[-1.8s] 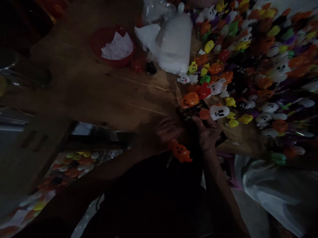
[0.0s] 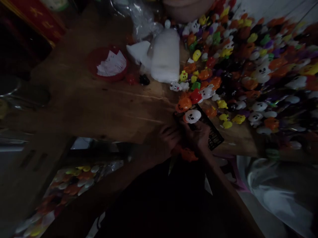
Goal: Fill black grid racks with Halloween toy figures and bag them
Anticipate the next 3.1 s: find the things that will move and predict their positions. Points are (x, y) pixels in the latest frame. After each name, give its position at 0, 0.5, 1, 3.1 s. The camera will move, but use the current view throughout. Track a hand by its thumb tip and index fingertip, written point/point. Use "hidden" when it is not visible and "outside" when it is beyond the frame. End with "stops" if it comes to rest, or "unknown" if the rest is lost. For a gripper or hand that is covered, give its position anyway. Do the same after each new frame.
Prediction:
orange ghost toy figure: (187, 154) (171, 136) (190, 169) (196, 150)
white ghost toy figure: (262, 71) (262, 71) (262, 71) (213, 103)
left hand: (178, 142)/(187, 136) (177, 133)/(183, 131) (194, 144)/(197, 142) (186, 139)/(194, 131)
right hand: (181, 120)/(181, 120) (198, 122)/(195, 119) (226, 116)/(219, 117) (204, 107)/(201, 108)

